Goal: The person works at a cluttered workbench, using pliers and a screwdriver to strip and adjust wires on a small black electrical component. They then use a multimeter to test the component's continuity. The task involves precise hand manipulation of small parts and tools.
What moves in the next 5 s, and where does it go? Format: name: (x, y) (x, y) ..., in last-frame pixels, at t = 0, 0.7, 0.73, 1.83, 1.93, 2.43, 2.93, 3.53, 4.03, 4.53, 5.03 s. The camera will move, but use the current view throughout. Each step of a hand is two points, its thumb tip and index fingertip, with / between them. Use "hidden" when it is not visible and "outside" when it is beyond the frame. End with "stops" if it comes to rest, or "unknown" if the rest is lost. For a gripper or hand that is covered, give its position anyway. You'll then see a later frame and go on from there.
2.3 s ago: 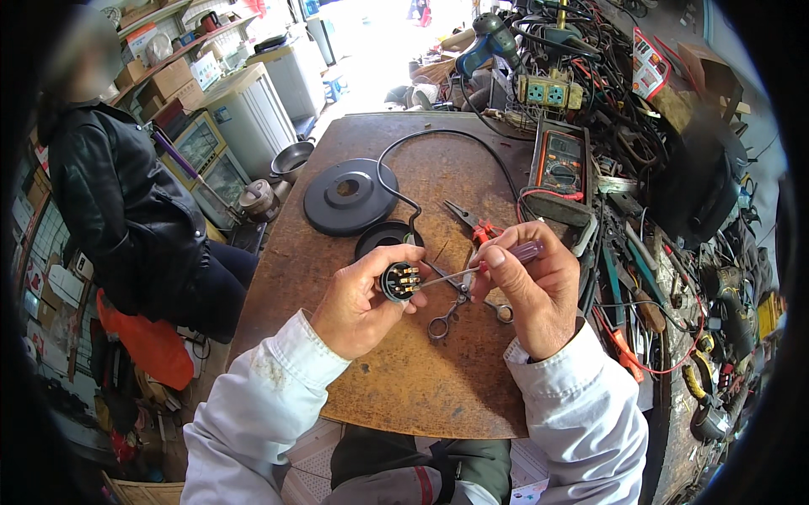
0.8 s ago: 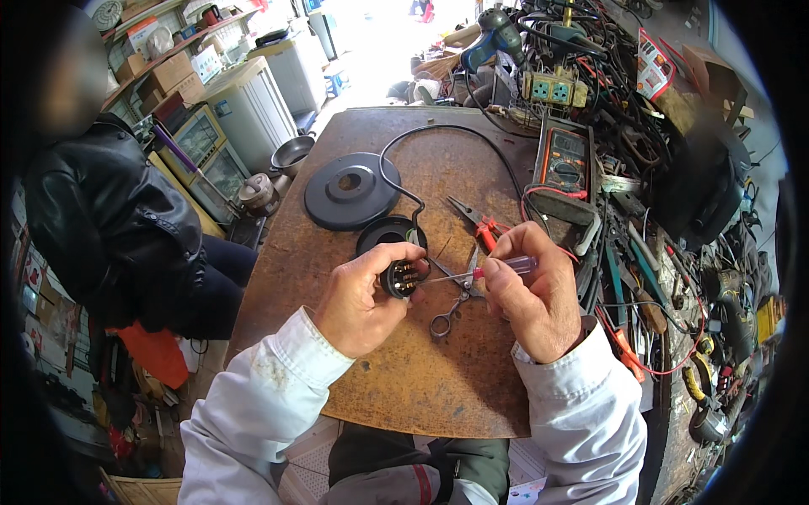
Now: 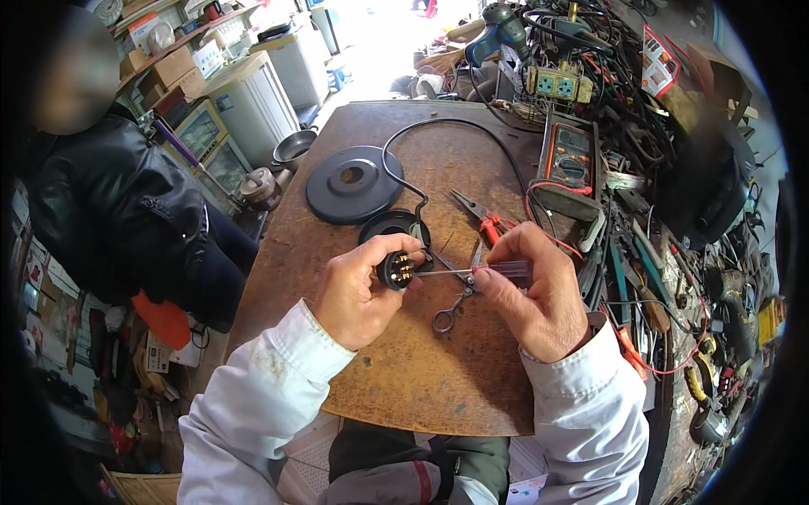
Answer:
round black connector with brass pins: (397, 269) (397, 272) (396, 273) (394, 272) (391, 270) (392, 268) (391, 268) (391, 269) (386, 269) (381, 255) (399, 301)
small screwdriver with translucent purple handle: (475, 270) (475, 274) (474, 274) (470, 275) (470, 276) (469, 274) (468, 274) (472, 275) (466, 278) (511, 233) (501, 259)
left hand: (403, 280)/(416, 242) (403, 283)/(415, 247) (403, 283)/(415, 247) (400, 280)/(411, 247) (399, 281)/(411, 248) (394, 280)/(408, 243) (395, 279)/(409, 242) (396, 279)/(409, 242) (398, 275)/(407, 244) (397, 277)/(397, 241) (407, 313)/(412, 280)
right hand: (477, 258)/(495, 269) (480, 258)/(494, 272) (478, 260)/(494, 272) (474, 266)/(494, 279) (473, 268)/(494, 281) (473, 264)/(493, 286) (472, 265)/(493, 282) (472, 266)/(493, 279) (467, 269)/(487, 293) (512, 230)/(523, 254) (503, 262)/(513, 260)

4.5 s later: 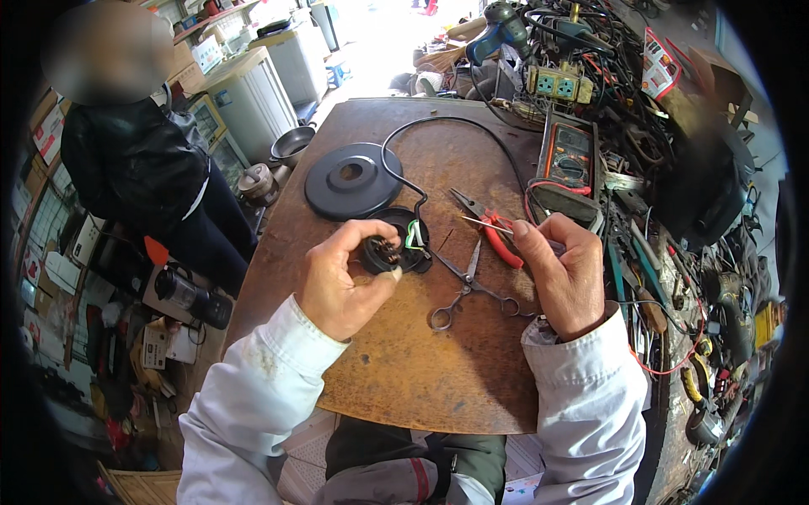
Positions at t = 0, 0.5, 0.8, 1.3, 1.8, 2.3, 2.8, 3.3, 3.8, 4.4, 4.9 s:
round black connector with brass pins: (380, 252) (397, 298) stops
small screwdriver with translucent purple handle: (511, 232) (500, 258) (494, 268) stops
long flat metal file: hidden hidden hidden hidden (545, 270) (549, 272) (540, 272) (535, 265) (621, 261) (619, 281) hidden
left hand: (396, 274)/(396, 238) (406, 310)/(411, 278) (403, 314)/(398, 280) (402, 243)/(390, 205) (398, 213)/(392, 166) (368, 195)/(378, 175) (377, 200)/(384, 184) (377, 202)/(386, 185) (378, 202)/(391, 186) (395, 225)/(395, 188) (409, 238)/(406, 202)
right hand: (511, 228)/(522, 253) (501, 260)/(512, 258) (494, 277)/(507, 265) (491, 276)/(502, 268) (589, 232)/(593, 231) (569, 327)/(578, 298) (546, 334)/(550, 303) (561, 299)/(562, 282) (637, 298)/(640, 285) (533, 309)/(526, 295) (590, 155)/(603, 175)

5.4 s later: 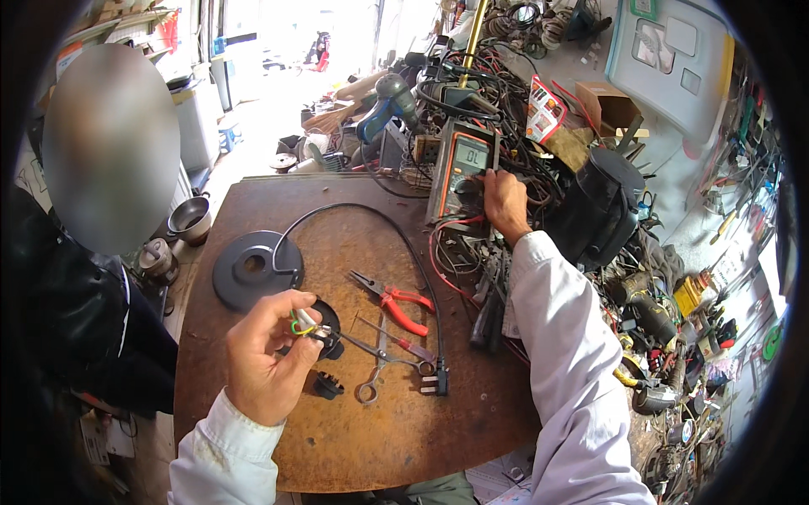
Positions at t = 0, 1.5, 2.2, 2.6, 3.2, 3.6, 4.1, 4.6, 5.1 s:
black power cord with plug and exposed wire ends: (350, 205) (350, 212) (361, 221) (361, 220) (371, 222) (374, 221) (370, 222) (364, 222) (342, 224)
orange and grey digital multimeter: (464, 174) (438, 175) stops
grey test probe with red lead: hidden hidden hidden hidden hidden hidden (574, 341) (595, 262) (554, 351)
grey test probe with black lead: hidden hidden hidden hidden hidden hidden hidden (605, 256) (563, 206)
black-handled hand tool: (488, 318) (488, 318) (478, 322) (495, 326) (538, 335) (538, 335) (538, 335) (538, 335) hidden
left hand: (318, 335)/(308, 301) (318, 331)/(311, 297) (304, 311)/(297, 276) (304, 310)/(297, 276) (302, 315)/(298, 279) (303, 316)/(299, 280) (301, 316)/(298, 280) (308, 315)/(304, 283) (313, 314)/(309, 280)
right hand: (486, 171)/(490, 188) (449, 295)/(454, 288) (509, 341)/(495, 321) (485, 322)/(477, 313) (549, 325)/(547, 305) (539, 379)/(543, 318) (578, 332)/(578, 326) (594, 252)/(602, 245) (532, 227)/(524, 198)

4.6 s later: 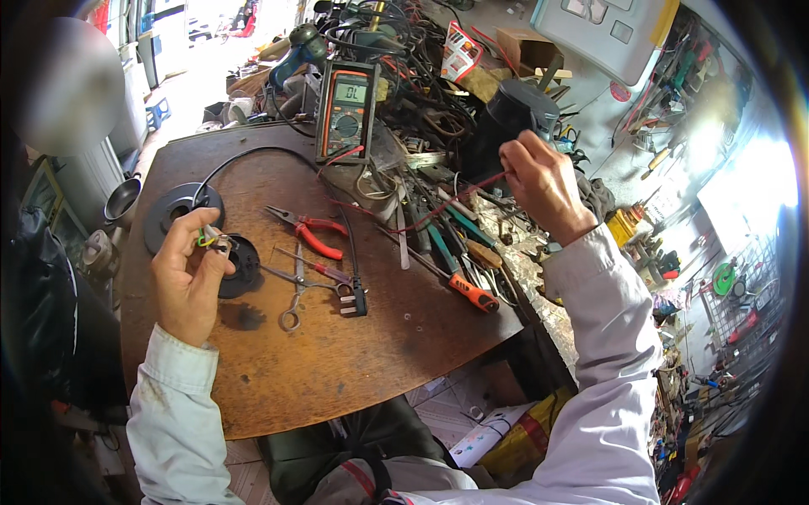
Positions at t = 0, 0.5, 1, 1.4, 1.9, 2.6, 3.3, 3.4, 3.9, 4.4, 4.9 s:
black power cord with plug and exposed wire ends: (269, 148) (248, 150) (224, 152) (226, 147) (237, 146) (238, 147) (239, 147) (237, 147) (243, 145) (255, 145) (252, 145)
grey test probe with red lead: (506, 177) (464, 253) (407, 239) (364, 228) (373, 234) (370, 232) (366, 230) (368, 231) (358, 260) (352, 257) (350, 265)
grey test probe with black lead: (516, 170) (453, 110) (414, 174) (388, 219) (361, 265) (329, 272) (322, 292) (327, 287) (347, 229) (342, 231) (339, 238)
left hand: (223, 244)/(219, 214) (227, 240)/(222, 209) (185, 219)/(197, 194) (199, 223)/(212, 207) (221, 230)/(219, 213) (201, 219)/(211, 218) (191, 220)/(189, 189) (188, 218)/(190, 187) (233, 241)/(230, 233) (262, 270)/(262, 257) (250, 262)/(247, 253)
right hand: (503, 167)/(511, 160) (422, 130)/(416, 108) (222, 243)/(213, 225) (231, 248)/(224, 223) (266, 238)/(260, 196) (299, 235)/(313, 241) (292, 296)/(301, 286) (299, 314)/(311, 308) (346, 235)/(332, 229) (333, 234)/(321, 226) (327, 239)/(315, 234)

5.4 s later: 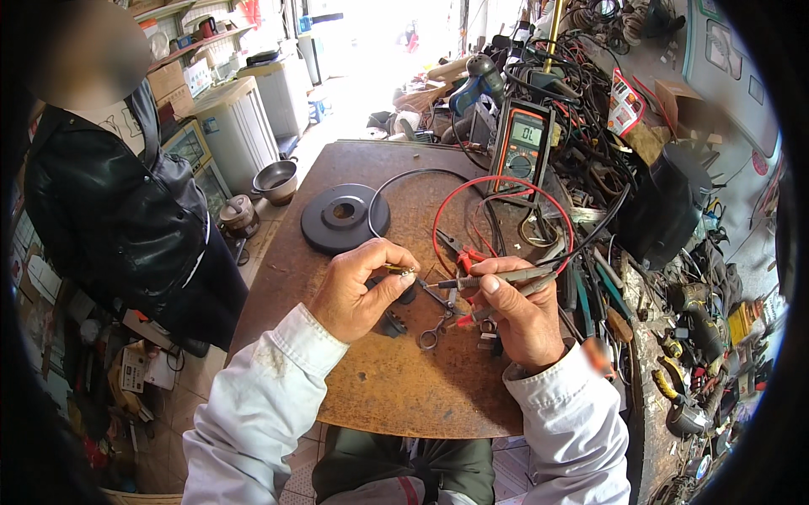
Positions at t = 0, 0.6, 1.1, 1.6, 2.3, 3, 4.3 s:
grey test probe with red lead: (501, 304) (500, 302) (499, 301) (500, 301) (502, 307) (496, 300) (524, 312)
grey test probe with black lead: (498, 278) (496, 279) (495, 278) (494, 277) (491, 293) (486, 282) (453, 227)
left hand: (410, 278)/(409, 268) (419, 291)/(421, 275) (419, 290)/(420, 274) (421, 291)/(418, 276) (415, 287)/(414, 272) (423, 288)/(419, 274) (394, 253)/(390, 250)
right hand: (485, 277)/(473, 270) (486, 276)/(476, 267) (487, 277)/(475, 268) (485, 278)/(474, 269) (463, 301)/(462, 278) (469, 285)/(466, 277) (510, 313)/(505, 310)

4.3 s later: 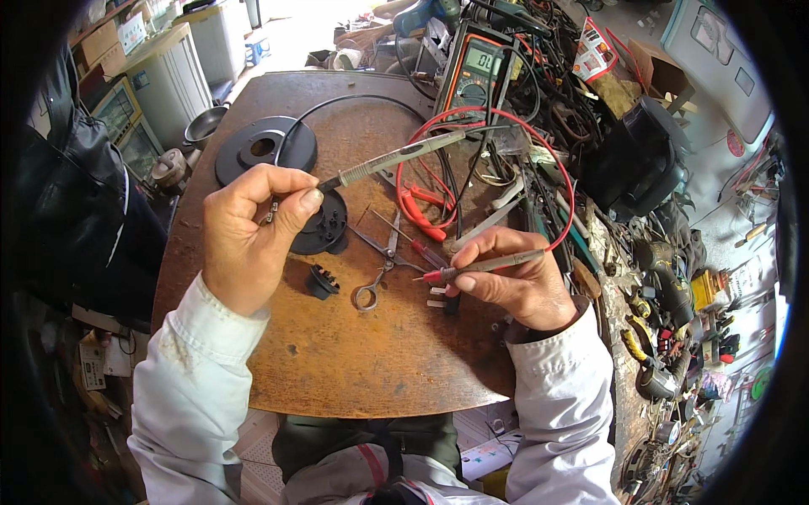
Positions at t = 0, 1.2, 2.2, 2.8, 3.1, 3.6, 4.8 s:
grey test probe with red lead: (485, 265) (485, 255) (486, 252) (531, 228) (499, 257) (504, 259) (509, 258)
grey test probe with black lead: (392, 158) (398, 167) (453, 231) (485, 213) (461, 249) (452, 252) (448, 257)
left hand: (317, 193)/(312, 191) (323, 198)/(318, 195) (356, 249)/(360, 223) (358, 235)/(362, 222) (377, 267)/(380, 241) (377, 271)/(378, 246) (366, 277)/(373, 257)
right hand: (468, 267)/(460, 262) (451, 272)/(458, 268) (500, 234)/(473, 220) (541, 215)/(516, 203) (498, 248)/(476, 232) (484, 252)/(464, 238) (474, 257)/(455, 242)

